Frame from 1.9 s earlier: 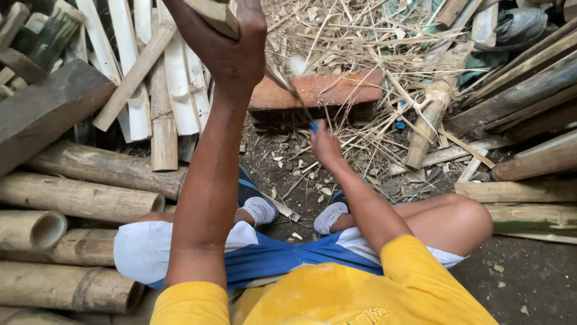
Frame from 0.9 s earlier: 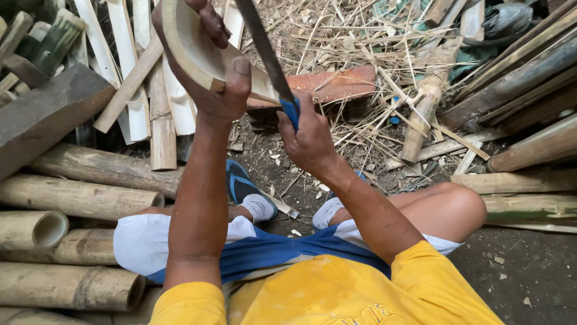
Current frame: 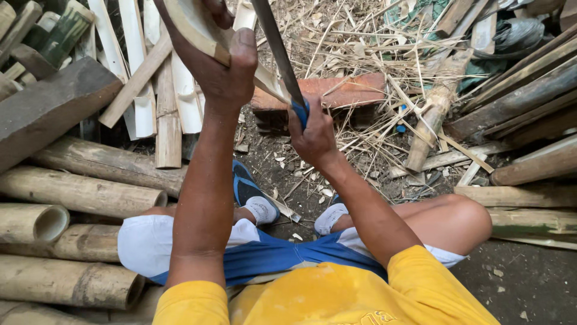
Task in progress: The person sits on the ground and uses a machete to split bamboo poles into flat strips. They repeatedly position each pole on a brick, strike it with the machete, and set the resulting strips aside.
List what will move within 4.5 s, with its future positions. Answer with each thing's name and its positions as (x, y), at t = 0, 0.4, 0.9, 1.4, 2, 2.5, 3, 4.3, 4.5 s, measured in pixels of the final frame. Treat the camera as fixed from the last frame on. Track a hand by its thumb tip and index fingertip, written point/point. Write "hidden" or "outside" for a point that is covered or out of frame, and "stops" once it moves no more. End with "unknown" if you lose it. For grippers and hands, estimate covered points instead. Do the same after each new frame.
machete with blue handle: (280, 56) (264, 67) (270, 71) (300, 102) (284, 72) (289, 78) (288, 80) (281, 72) (290, 69)
split half bamboo pole: (230, 45) (225, 45) (225, 40) (223, 41) (231, 56) (228, 56) (224, 52) (245, 45) (254, 46)
left hand: (247, 39)/outside (236, 43)/outside (237, 32)/outside (170, 6)/outside (204, 29)/(219, 9) (177, 17)/outside (165, 7)/outside (248, 31)/outside (258, 26)/(158, 1)
right hand: (292, 110)/(297, 106) (293, 121)/(300, 112) (300, 129)/(306, 120) (309, 140)/(314, 134) (302, 135)/(306, 131) (300, 128)/(306, 124) (305, 133)/(311, 128) (298, 138)/(304, 132) (296, 129)/(302, 126)

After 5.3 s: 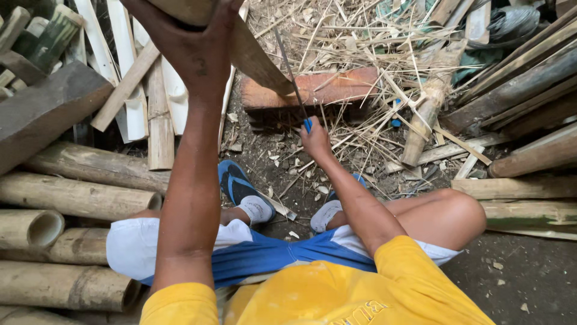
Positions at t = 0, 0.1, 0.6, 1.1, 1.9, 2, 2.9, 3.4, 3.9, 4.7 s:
machete with blue handle: (293, 81) (290, 76) (304, 98) (301, 85) (299, 31) (318, 23) (286, 48) (280, 64) (288, 79) (294, 92)
split half bamboo pole: (236, 41) (233, 38) (202, 31) (185, 48) (183, 67) (182, 67) (178, 70) (180, 62) (175, 70) (228, 10)
left hand: (222, 3)/outside (220, 2)/outside (261, 63)/(246, 43) (264, 76)/(242, 52) (268, 80)/(246, 59) (268, 81)/(247, 58) (269, 82)/(248, 61) (271, 84)/(251, 61) (267, 83)/(252, 65) (233, 19)/(223, 5)
right hand: (300, 121)/(305, 119) (300, 124)/(306, 122) (311, 140)/(318, 134) (308, 122)/(313, 119) (297, 72)/(302, 72) (301, 69)/(305, 69) (298, 95)/(305, 92) (295, 103)/(302, 99) (298, 117)/(305, 118) (302, 131)/(306, 135)

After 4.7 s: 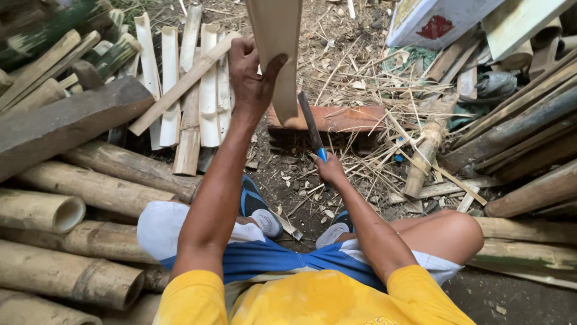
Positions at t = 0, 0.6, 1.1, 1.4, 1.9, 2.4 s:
machete with blue handle: (311, 125) (295, 95) (274, 84) (284, 98) (305, 124) (297, 88)
split half bamboo pole: (278, 50) (249, 61) (246, 64) (245, 64) (251, 61) (260, 68)
left hand: (281, 56)/(273, 47) (253, 58)/(239, 42) (248, 55)/(245, 37) (241, 46)/(240, 33) (248, 45)/(247, 30) (250, 53)/(264, 49)
right hand: (315, 159)/(319, 164) (307, 139)/(309, 148) (294, 137)/(296, 147) (294, 131)/(296, 136) (309, 145)/(310, 160) (314, 132)/(312, 147)

